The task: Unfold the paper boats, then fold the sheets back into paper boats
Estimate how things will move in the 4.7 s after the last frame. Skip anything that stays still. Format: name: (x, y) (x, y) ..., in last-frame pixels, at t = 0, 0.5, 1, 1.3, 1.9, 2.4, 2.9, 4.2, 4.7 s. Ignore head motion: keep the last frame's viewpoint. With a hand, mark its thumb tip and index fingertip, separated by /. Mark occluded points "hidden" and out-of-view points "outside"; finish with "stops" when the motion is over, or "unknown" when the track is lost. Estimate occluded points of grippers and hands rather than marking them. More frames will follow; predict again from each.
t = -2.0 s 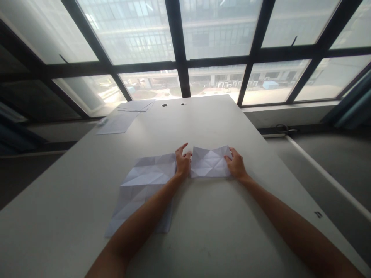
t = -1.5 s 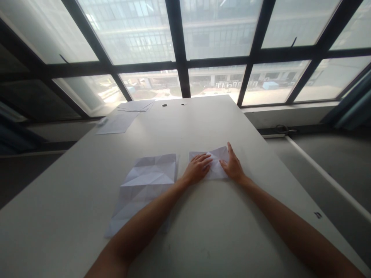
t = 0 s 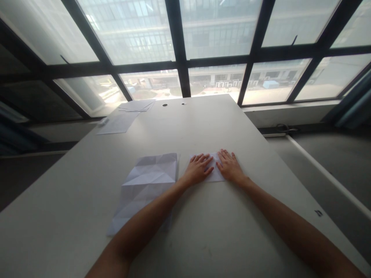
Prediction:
right hand: (217, 163)/(218, 153) (213, 168)/(211, 156) (214, 165)/(215, 155) (219, 162)/(221, 152) (212, 168)/(209, 157) (214, 166)/(215, 154) (218, 162)/(220, 152) (214, 165)/(214, 154) (218, 162)/(221, 152)

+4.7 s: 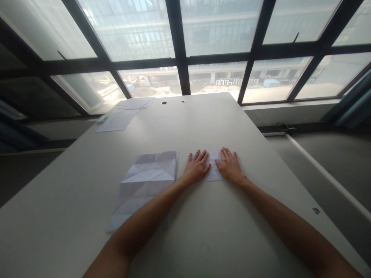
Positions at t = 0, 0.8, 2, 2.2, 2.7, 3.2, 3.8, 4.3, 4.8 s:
right hand: (217, 160)/(221, 150) (211, 166)/(209, 155) (215, 162)/(215, 151) (211, 167)/(208, 156) (211, 165)/(212, 154) (220, 158)/(223, 148) (214, 161)/(210, 163) (214, 163)/(211, 153) (228, 157)/(225, 145)

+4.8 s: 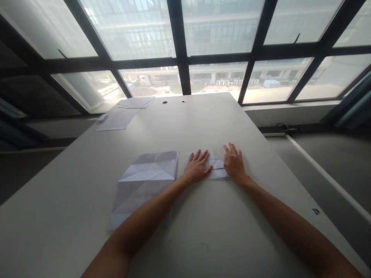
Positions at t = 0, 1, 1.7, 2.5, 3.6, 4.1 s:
right hand: (228, 157)/(224, 145) (225, 163)/(219, 152) (212, 166)/(206, 157) (211, 166)/(206, 157) (212, 165)/(209, 155) (215, 163)/(209, 154)

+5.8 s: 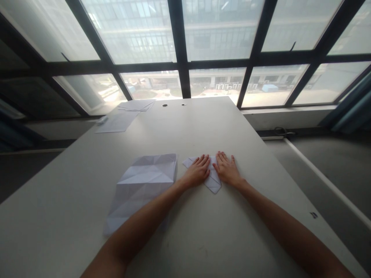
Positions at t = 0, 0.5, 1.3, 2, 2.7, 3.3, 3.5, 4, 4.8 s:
folded white paper sheet: (211, 174) (209, 174) (212, 170) (209, 162) (209, 161) (210, 160) (210, 160) stops
left hand: (210, 170)/(212, 160) (209, 170)/(211, 158) (207, 169)/(215, 163) (213, 173)/(211, 157) (211, 172)/(213, 161) (210, 167)/(210, 164) (207, 162)/(208, 161) (200, 161)/(204, 157) (213, 172)/(214, 161)
right hand: (214, 164)/(215, 155) (212, 169)/(207, 159) (215, 167)/(211, 157) (214, 168)/(209, 158) (213, 174)/(207, 160) (217, 162)/(212, 160) (220, 160)/(214, 158) (221, 159)/(218, 152) (223, 159)/(221, 153)

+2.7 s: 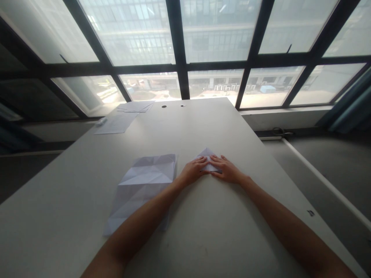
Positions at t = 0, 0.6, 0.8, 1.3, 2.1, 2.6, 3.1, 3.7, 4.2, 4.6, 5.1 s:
left hand: (211, 172)/(212, 161) (209, 167)/(209, 164) (206, 163)/(207, 162) (199, 161)/(203, 158) (213, 172)/(213, 161) (209, 175)/(212, 161) (212, 173)/(204, 158) (204, 166)/(204, 154) (207, 169)/(208, 158) (208, 169)/(208, 158) (200, 157)/(199, 156)
right hand: (212, 174)/(206, 160) (217, 162)/(212, 160) (219, 160)/(213, 158) (220, 159)/(217, 152) (222, 159)/(220, 153) (204, 173)/(204, 159) (211, 167)/(214, 157) (218, 164)/(220, 154) (212, 168)/(211, 156) (211, 167)/(211, 157) (220, 155)/(221, 155)

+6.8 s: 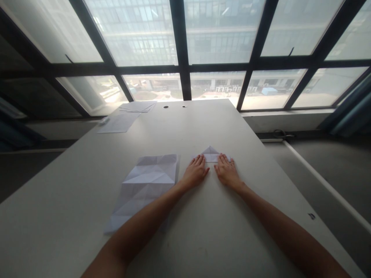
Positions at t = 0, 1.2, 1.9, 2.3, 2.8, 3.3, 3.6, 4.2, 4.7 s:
folded white paper sheet: (211, 156) (211, 159) (213, 161) (210, 151) (215, 154) (221, 152) stops
left hand: (209, 168)/(207, 158) (204, 166)/(204, 156) (205, 163)/(203, 156) (202, 156)/(200, 155) (205, 159)/(203, 158) (201, 156)/(199, 154) (203, 157)/(201, 158) (205, 159)/(206, 161) (207, 161)/(207, 163)
right hand: (216, 166)/(217, 156) (217, 163)/(222, 158) (221, 157)/(222, 160) (226, 153)/(234, 145) (215, 161)/(216, 160) (219, 158)/(221, 157) stops

